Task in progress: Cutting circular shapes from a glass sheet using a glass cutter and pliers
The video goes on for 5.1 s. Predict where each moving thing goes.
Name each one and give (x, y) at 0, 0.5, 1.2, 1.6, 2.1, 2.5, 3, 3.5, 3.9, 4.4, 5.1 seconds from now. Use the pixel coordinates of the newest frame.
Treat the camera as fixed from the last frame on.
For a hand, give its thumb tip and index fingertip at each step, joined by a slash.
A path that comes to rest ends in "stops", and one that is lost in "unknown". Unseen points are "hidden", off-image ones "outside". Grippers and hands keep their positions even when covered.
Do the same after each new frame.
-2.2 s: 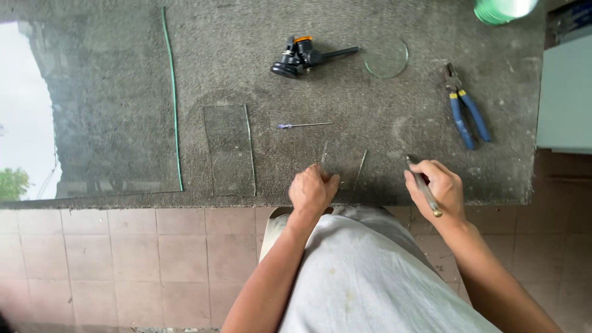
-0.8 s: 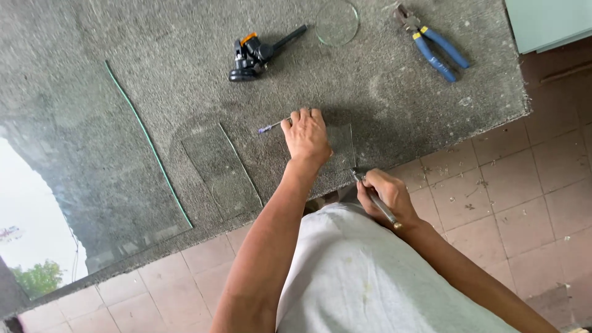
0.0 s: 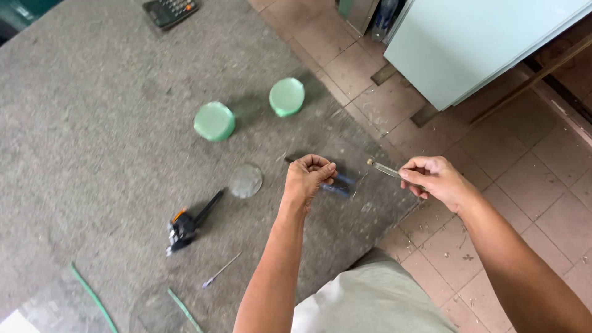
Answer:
pen-style glass cutter with brass end: (396, 175) (418, 117) (410, 89) (407, 84) (425, 84) (435, 87) (372, 155) (299, 203) (159, 271) (140, 320) outside
small clear glass piece: (344, 174) (373, 122) (380, 108) (379, 113) (382, 101) (377, 93) (253, 193) (242, 176) stops
clear glass strip: (166, 316) (166, 316) (166, 316) (166, 316) (166, 316) (166, 316) (166, 316) (166, 316) (166, 316) outside outside
left hand: (335, 166)/(331, 166) (367, 113)/(362, 114) (377, 107)/(372, 106) (378, 107)/(372, 108) (376, 99)/(366, 95) (375, 92)/(363, 91) (257, 190)/(250, 193) (208, 291)/(193, 294) outside outside outside
right hand: (402, 175)/(399, 180) (422, 114)/(421, 120) (412, 93)/(413, 96) (411, 87)/(412, 92) (427, 84)/(431, 94) (435, 89)/(434, 93) (379, 163)/(379, 166) (299, 221)/(303, 227) (174, 283)/(170, 273) (150, 332)/(161, 322) outside

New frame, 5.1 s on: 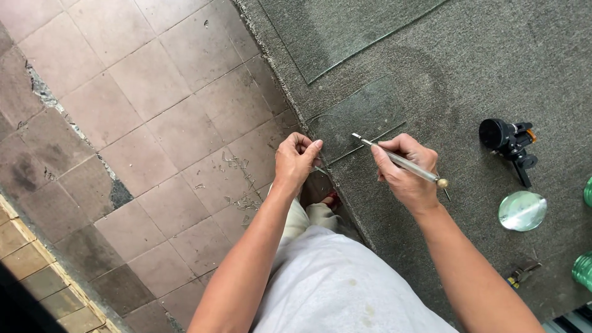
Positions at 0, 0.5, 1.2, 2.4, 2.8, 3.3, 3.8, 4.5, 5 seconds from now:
pen-style glass cutter with brass end: (401, 161) (390, 166) (402, 181) (368, 150) (418, 214) (483, 299) (469, 321) (425, 298) (416, 304)
clear glass strip: (356, 121) (355, 123) (355, 125) (331, 140) (352, 120) (360, 121) stops
small clear glass piece: hidden hidden hidden hidden (299, 155) (402, 195) (421, 229) (428, 230) (427, 235)
left hand: (320, 142)/(314, 147) (320, 142)/(314, 148) (321, 145)/(315, 151) (305, 148)/(306, 152) (298, 153)/(299, 155) (397, 208)/(390, 200) (406, 241)/(375, 231) (424, 221)/(437, 208) (433, 222)/(442, 208)
right hand: (374, 146)/(378, 145) (367, 147)/(374, 153) (376, 160)/(382, 171) (380, 152)/(363, 119) (388, 156)/(372, 131) (476, 273)/(464, 276) (467, 299)/(469, 301) (432, 272)/(430, 278) (421, 282)/(421, 290)

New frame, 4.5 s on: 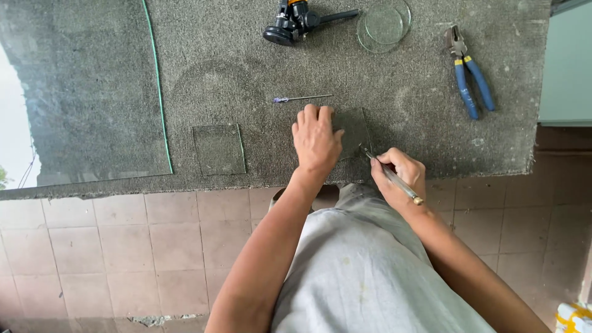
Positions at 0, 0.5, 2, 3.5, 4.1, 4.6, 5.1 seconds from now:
pen-style glass cutter with brass end: (393, 179) (395, 189) outside outside (480, 90) (350, 115) (298, 126)
clear glass strip: (219, 150) (219, 150) (219, 150) (219, 150) (219, 150) (222, 143) (232, 148)
small clear glass piece: (346, 134) (350, 138) outside (452, 16) hidden hidden hidden
left hand: (337, 134)/(329, 118) (341, 127)/(331, 113) outside (463, 22)/(457, 12) (320, 87)/(300, 77) (220, 155)/(199, 165) (228, 158)/(213, 161)
right hand: (374, 158)/(379, 162) (379, 172)/(386, 177) outside outside/(590, 95) (465, 101)/(455, 113) (335, 126)/(329, 127) (279, 131)/(280, 133)

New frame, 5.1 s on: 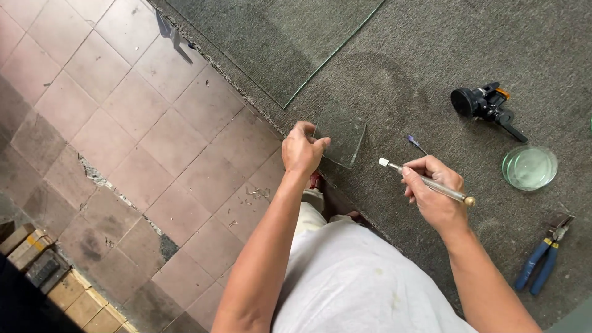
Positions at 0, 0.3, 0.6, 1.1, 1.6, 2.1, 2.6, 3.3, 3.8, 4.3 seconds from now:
pen-style glass cutter with brass end: (426, 181) (433, 202) (426, 194) (401, 178) (388, 183) (395, 151) (380, 135) (383, 135) (395, 142) (526, 266)
clear glass strip: (338, 136) (343, 146) (346, 147) (344, 146) (344, 147) (345, 146) (344, 147) (342, 149) (352, 144) (493, 175)
left hand: (328, 141)/(314, 131) (339, 160)/(334, 160) (339, 162)/(323, 172) (328, 158)/(322, 155) (331, 156)/(324, 155) (330, 154)/(321, 153) (334, 152)/(324, 153) (334, 152)/(322, 151) (343, 148)/(325, 150) (472, 169)/(465, 170)
right hand: (406, 169)/(404, 171) (411, 191)/(411, 187) (404, 181)/(404, 179) (384, 162)/(389, 163) (379, 169)/(379, 176) (378, 140)/(382, 147) (362, 124)/(367, 126) (367, 122)/(370, 127) (379, 133)/(381, 137) (526, 268)/(518, 264)

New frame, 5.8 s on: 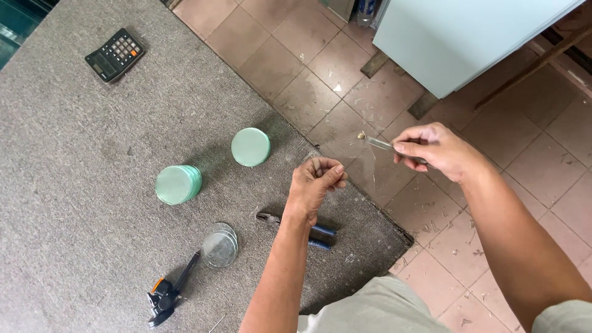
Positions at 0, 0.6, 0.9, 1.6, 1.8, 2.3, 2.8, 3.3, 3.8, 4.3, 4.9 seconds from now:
pen-style glass cutter with brass end: (392, 148) (397, 146) (408, 136) (414, 155) (405, 180) (369, 208) (344, 195) (356, 204) (381, 175) (398, 162) (410, 166)
clear glass strip: (352, 166) (350, 165) (348, 160) (324, 163) (304, 173) (308, 173) (307, 171) (307, 169) (331, 166) (340, 159) (344, 148)
left hand: (344, 166)/(340, 165) (346, 166)/(342, 166) (344, 162)/(341, 162) (326, 168)/(315, 166) (314, 183)/(306, 182) (300, 189)/(277, 190) (304, 183)/(287, 164) (304, 180)/(286, 162) (325, 169)/(322, 167) (335, 157)/(331, 156) (339, 151)/(329, 152)
right hand: (397, 150)/(392, 153) (399, 151)/(398, 157) (410, 139)/(407, 142) (401, 166)/(398, 171) (387, 169)/(382, 182) (346, 201)/(352, 203) (323, 187)/(334, 191) (339, 198)/(345, 199) (384, 178)/(382, 182) (398, 163)/(397, 168) (413, 165)/(411, 174)

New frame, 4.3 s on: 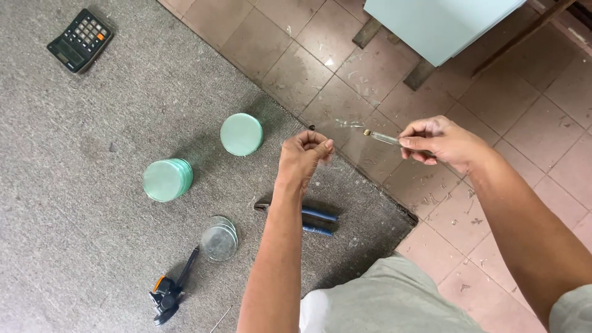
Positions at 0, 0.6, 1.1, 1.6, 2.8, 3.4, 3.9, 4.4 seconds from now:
pen-style glass cutter with brass end: (401, 142) (416, 146) (430, 138) (334, 196) (266, 186) stops
clear glass strip: (339, 142) (342, 131) (342, 133) (226, 240) hidden hidden hidden hidden
small pile of clear glass discs: (218, 239) (218, 239) (218, 239) (218, 239) hidden (221, 230) (250, 248) (257, 249)
left hand: (334, 141)/(329, 140) (338, 134)/(327, 136) (338, 132)/(325, 136) (237, 239)/(229, 246) unknown
right hand: (401, 143)/(400, 148) (418, 146)/(417, 155) (424, 134)/(420, 137) (343, 203)/(336, 194) (316, 200)/(313, 187) (310, 229)/(296, 208) (262, 291)/(221, 223) (271, 284)/(230, 231)

